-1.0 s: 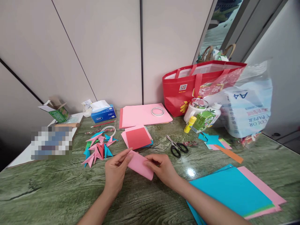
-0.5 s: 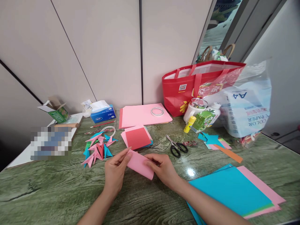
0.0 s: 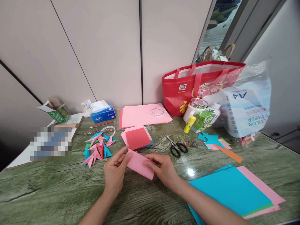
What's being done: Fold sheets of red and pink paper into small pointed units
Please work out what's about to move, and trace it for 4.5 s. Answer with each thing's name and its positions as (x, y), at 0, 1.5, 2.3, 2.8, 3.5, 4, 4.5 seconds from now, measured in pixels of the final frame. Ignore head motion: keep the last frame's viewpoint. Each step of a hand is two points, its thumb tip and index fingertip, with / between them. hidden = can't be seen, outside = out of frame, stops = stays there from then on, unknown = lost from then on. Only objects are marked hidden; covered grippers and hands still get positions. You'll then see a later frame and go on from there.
small pink paper square: (140, 164) (143, 166) (146, 165) (145, 168) (145, 165) (145, 161) (144, 160)
left hand: (131, 155)/(129, 146) (139, 160)/(135, 148) (142, 161)/(143, 159) (139, 160)/(137, 165) (144, 162)/(146, 167) (150, 168)/(153, 174) (143, 160)/(148, 167)
right hand: (145, 163)/(141, 162) (145, 159)/(147, 165) (146, 157)/(148, 163) (145, 159)/(148, 165) (146, 157)/(148, 163) (148, 154)/(148, 160) (147, 154)/(147, 158)

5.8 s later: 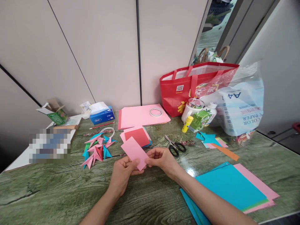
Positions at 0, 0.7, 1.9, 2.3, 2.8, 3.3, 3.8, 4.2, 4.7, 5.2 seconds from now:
small pink paper square: (135, 153) (134, 153) (142, 166) (143, 161) (145, 166) (142, 161) (145, 151) (138, 159) (140, 157) (142, 158)
right hand: (145, 161)/(145, 158) (145, 160)/(145, 156) (144, 158)/(146, 163) (147, 153)/(148, 159) (146, 156)/(145, 156) (148, 152)/(143, 150) (145, 156)/(148, 153) (143, 164)/(145, 163) (148, 153)/(149, 156) (153, 144)/(149, 144)

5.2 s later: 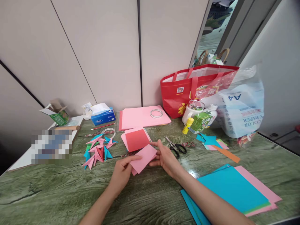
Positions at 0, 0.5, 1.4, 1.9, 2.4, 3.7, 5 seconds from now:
small pink paper square: (143, 159) (143, 172) (144, 175) (145, 175) (145, 176) (144, 171) (144, 161)
left hand: (137, 163)/(142, 160) (143, 162)/(143, 159) (142, 161)/(143, 164) (142, 162)/(141, 166) (143, 163)/(142, 166) (147, 168)/(149, 165) (146, 168)/(144, 167)
right hand: (154, 145)/(150, 145) (144, 163)/(145, 156) (145, 158)/(145, 161) (146, 158)/(144, 161) (145, 158)/(144, 161) (146, 156)/(145, 157) (147, 158)/(147, 155)

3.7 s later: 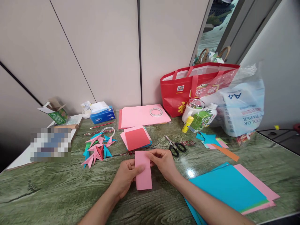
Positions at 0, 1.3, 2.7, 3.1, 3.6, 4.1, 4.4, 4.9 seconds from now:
small pink paper square: (143, 170) (143, 159) (145, 179) (144, 185) (144, 179) (148, 166) (154, 151) (146, 156)
left hand: (146, 166)/(149, 164) (145, 166)/(143, 166) (148, 171)/(133, 179) (149, 176)/(132, 181) (146, 172)/(130, 179) (143, 167)/(142, 175) (135, 158)/(138, 157) (144, 168)/(142, 150)
right hand: (146, 154)/(145, 156) (146, 157)/(146, 154) (145, 169)/(140, 151) (148, 168)/(143, 162) (148, 155)/(146, 152) (149, 150)/(150, 152) (158, 142)/(156, 143) (150, 151)/(148, 138)

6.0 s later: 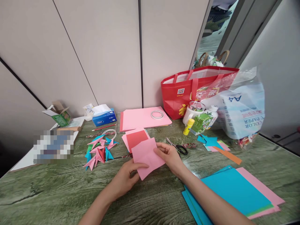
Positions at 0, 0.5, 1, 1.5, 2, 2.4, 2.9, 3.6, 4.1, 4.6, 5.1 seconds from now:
small pink paper square: (147, 158) (140, 155) (139, 158) (141, 156) (141, 157) (140, 157) (141, 158) (140, 158) (143, 155) (143, 154) (146, 151)
left hand: (142, 174)/(151, 167) (141, 161)/(127, 141) (140, 160)/(137, 154) (141, 162)/(140, 157) (141, 162)/(140, 159) (141, 162)/(139, 160) (141, 163)/(139, 159) (139, 161)/(136, 159) (144, 165)/(140, 155) (143, 164)/(143, 161) (143, 163)/(138, 161)
right hand: (154, 149)/(150, 146) (150, 155)/(146, 149) (148, 158)/(146, 150) (142, 171)/(142, 156) (142, 172)/(142, 159) (143, 171)/(143, 160) (142, 170)/(141, 162) (147, 171)/(143, 158) (143, 168)/(145, 162) (145, 168)/(145, 159) (144, 163)/(145, 155)

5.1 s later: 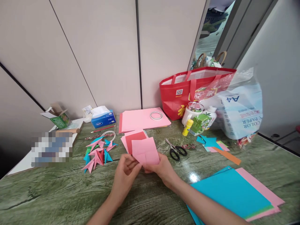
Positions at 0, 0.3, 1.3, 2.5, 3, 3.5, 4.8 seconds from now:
small pink paper square: (145, 153) (133, 152) (141, 153) (142, 154) (142, 154) (142, 153) (145, 160)
left hand: (142, 165)/(137, 163) (132, 158)/(132, 156) (141, 167)/(141, 156) (143, 165)/(142, 156) (145, 169)/(145, 160) (146, 170)/(146, 162) (140, 173)/(140, 168)
right hand: (143, 165)/(144, 157) (145, 164)/(149, 152) (144, 164)/(149, 156) (145, 163)/(150, 149) (144, 163)/(149, 150) (143, 165)/(149, 151) (150, 159)/(151, 151)

